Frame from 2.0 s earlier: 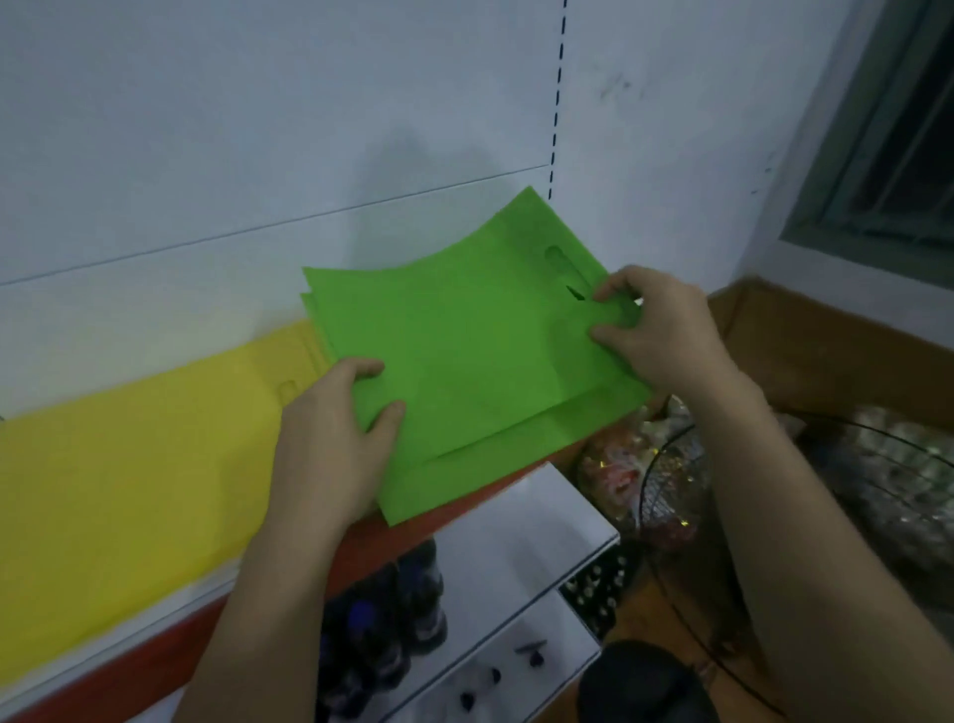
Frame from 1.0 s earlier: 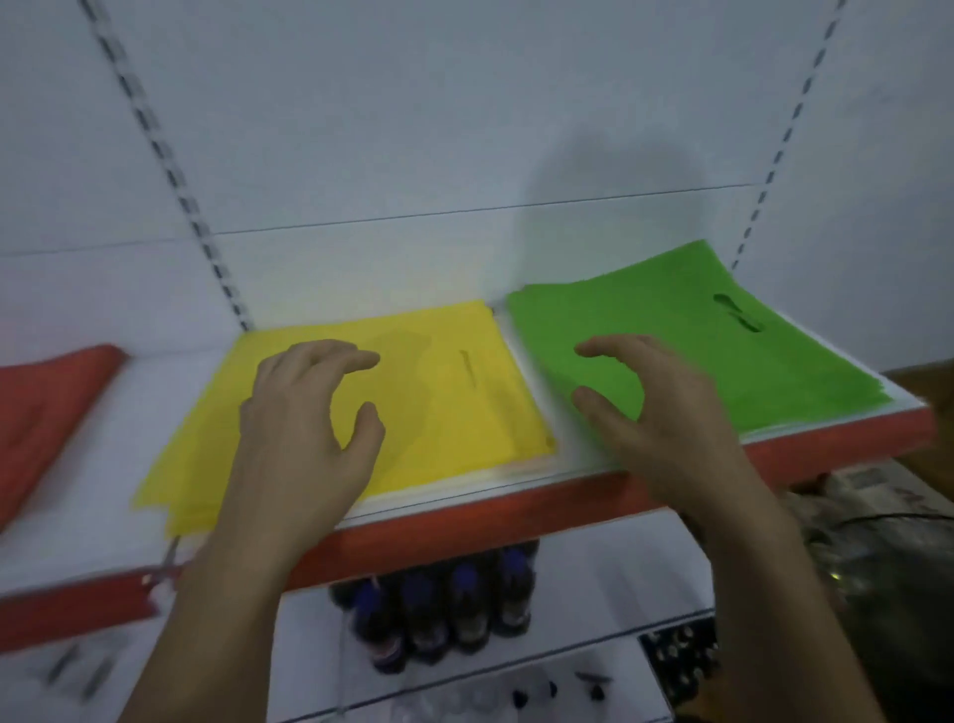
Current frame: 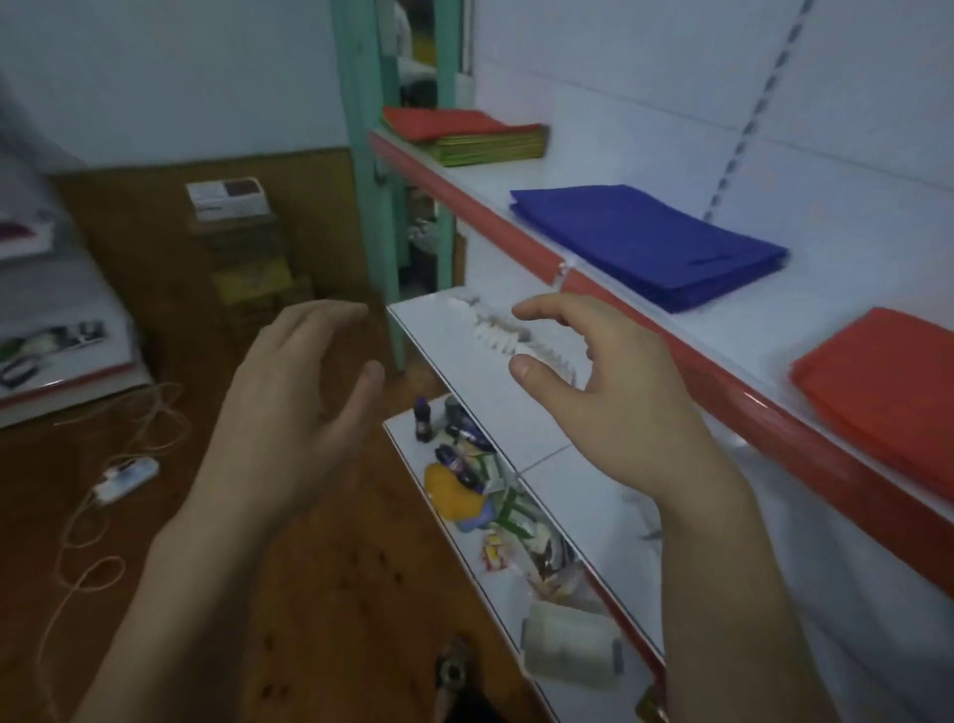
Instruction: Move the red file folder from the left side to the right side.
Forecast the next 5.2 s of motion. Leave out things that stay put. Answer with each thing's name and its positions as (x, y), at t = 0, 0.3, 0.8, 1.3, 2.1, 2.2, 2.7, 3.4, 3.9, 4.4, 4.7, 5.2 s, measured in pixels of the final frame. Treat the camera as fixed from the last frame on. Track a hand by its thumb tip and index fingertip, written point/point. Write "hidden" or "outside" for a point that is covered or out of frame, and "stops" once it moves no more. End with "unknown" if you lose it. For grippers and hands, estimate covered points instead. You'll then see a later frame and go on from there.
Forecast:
red bags held as a bunch: (455, 122) (455, 122) (455, 122) (455, 122) (470, 142) (475, 141) (481, 154) (616, 283) (873, 455) outside outside outside
left hand: (378, 364)/(367, 308) (340, 245)/(330, 210) (346, 141)/(350, 122) (405, 111)/(421, 103) (422, 117)/(439, 110) (427, 117)/(442, 107) (432, 116)/(442, 93) (542, 195)/(564, 168) (732, 295)/(786, 272) (885, 323)/(916, 294) (886, 369)/(889, 320) (864, 340)/(867, 284)
right hand: (518, 357)/(516, 309) (448, 242)/(450, 209) (418, 137)/(425, 114) (438, 113)/(453, 102) (464, 130)/(470, 120) (466, 133)/(468, 116) (472, 141)/(473, 119) (590, 290)/(622, 258) (901, 550)/outside outside outside outside

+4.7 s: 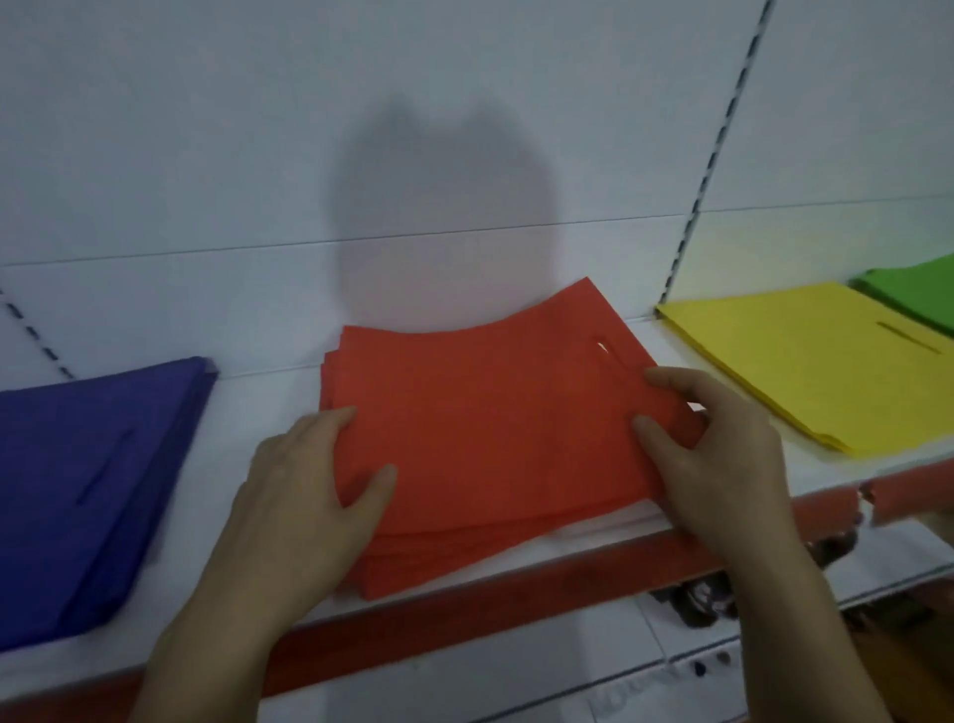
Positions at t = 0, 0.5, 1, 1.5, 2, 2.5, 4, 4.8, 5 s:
red bags held as a bunch: (499, 422) (432, 427) stops
left hand: (394, 468)/(353, 404) (356, 489)/(302, 416) outside unknown
right hand: (640, 417)/(645, 373) (567, 405)/(559, 365) (22, 612)/(18, 518) unknown

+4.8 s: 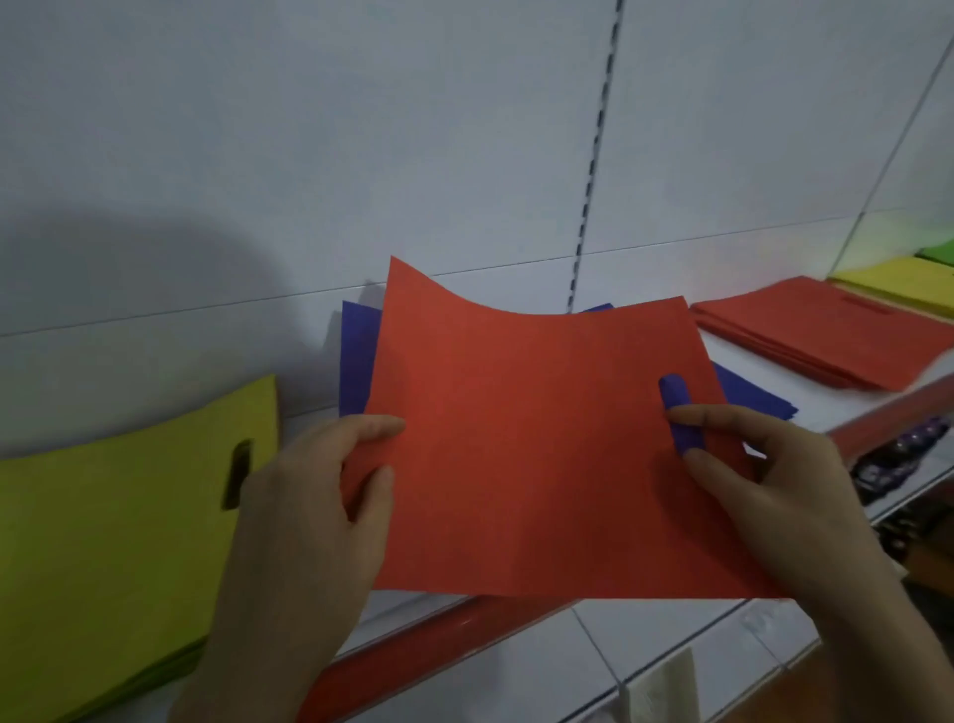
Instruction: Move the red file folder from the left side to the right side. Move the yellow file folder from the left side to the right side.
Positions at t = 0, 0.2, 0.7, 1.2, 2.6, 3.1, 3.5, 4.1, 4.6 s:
red bag with handle slot: (544, 447) (628, 428) (641, 400) (698, 372) (822, 331) stops
blue bag with handle slot: (361, 365) (423, 381) (437, 398) (469, 421) stops
yellow bag with handle slot: (104, 552) (104, 552) (104, 552) (104, 552) (104, 552) (104, 552) (104, 552) (104, 552) (239, 489)
left hand: (388, 477)/(408, 427) (513, 469)/(533, 421) (617, 439)/(563, 413) (643, 394)/(631, 350) (831, 342)/(792, 319) (778, 397)/(703, 357) (580, 648)/(467, 573) outside (55, 624)/(75, 598)
right hand: (684, 455)/(669, 415) (745, 444)/(734, 392) (742, 400)/(731, 359) (819, 376)/(811, 330) (921, 304)/(908, 288) (797, 363)/(767, 329) (640, 476)/(591, 412) (289, 560)/(257, 508) (250, 488)/(255, 442)

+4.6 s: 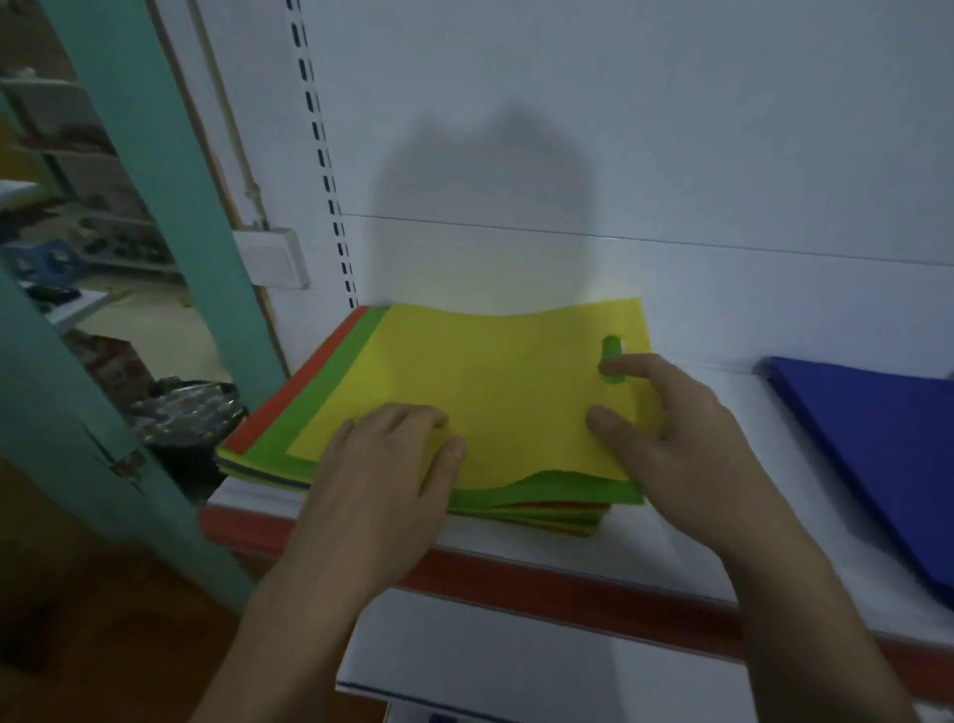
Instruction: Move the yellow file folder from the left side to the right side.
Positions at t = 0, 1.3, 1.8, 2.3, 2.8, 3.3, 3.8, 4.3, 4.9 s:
yellow bag with handle slot: (489, 395) (779, 459) outside hidden hidden hidden hidden hidden outside
green bag with handle slot: (477, 492) (732, 615) hidden hidden hidden hidden hidden hidden hidden
left hand: (457, 440)/(446, 426) (597, 424)/(605, 364) outside unknown
right hand: (591, 404)/(600, 367) outside unknown

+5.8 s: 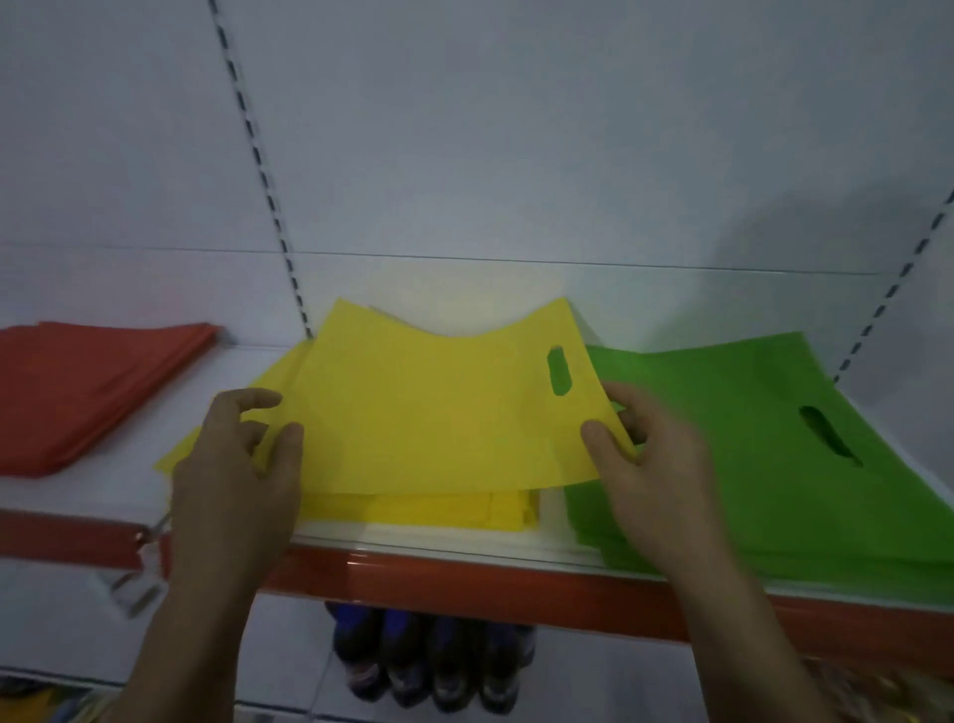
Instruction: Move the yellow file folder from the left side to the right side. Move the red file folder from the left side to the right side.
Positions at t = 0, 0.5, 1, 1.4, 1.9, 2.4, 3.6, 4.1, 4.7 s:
yellow bag with handle slot: (440, 405) (371, 422) (361, 409) stops
left hand: (298, 427)/(280, 403) (226, 455)/(225, 431) (197, 454)/(199, 409) outside outside outside outside outside outside
right hand: (588, 423)/(586, 389) (457, 458)/(497, 409) (405, 452)/(451, 411) (226, 431)/(265, 392) outside outside outside outside outside

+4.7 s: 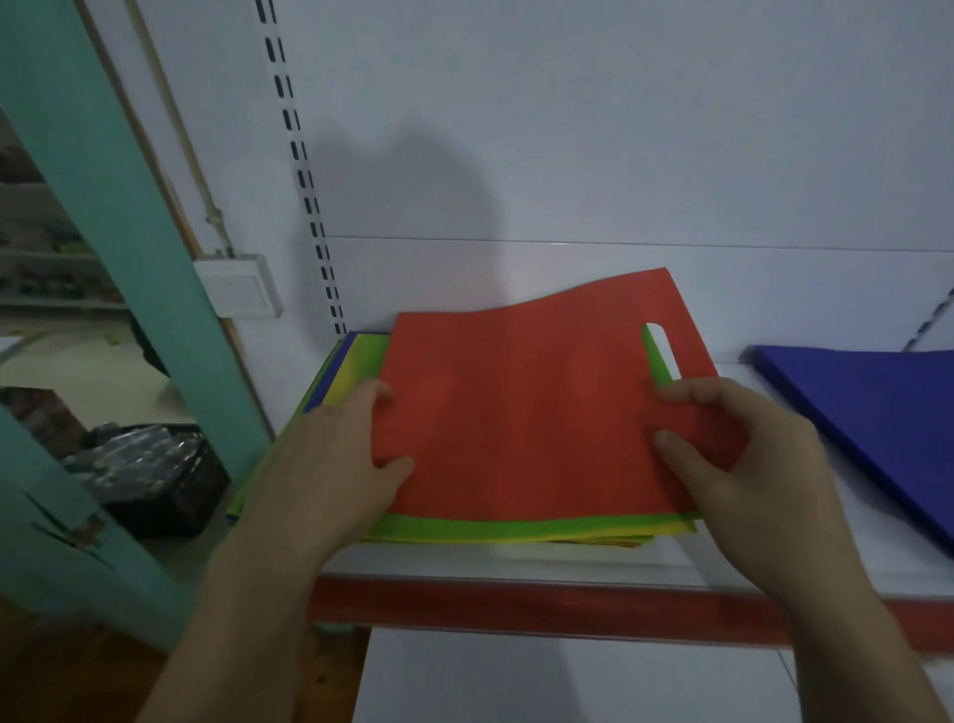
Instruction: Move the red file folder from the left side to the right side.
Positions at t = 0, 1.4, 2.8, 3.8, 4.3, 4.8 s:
red bag with handle slot: (544, 410) hidden outside outside outside outside
green bag with handle slot: (522, 528) outside outside outside stops
left hand: (416, 455)/(394, 385) outside outside outside outside outside

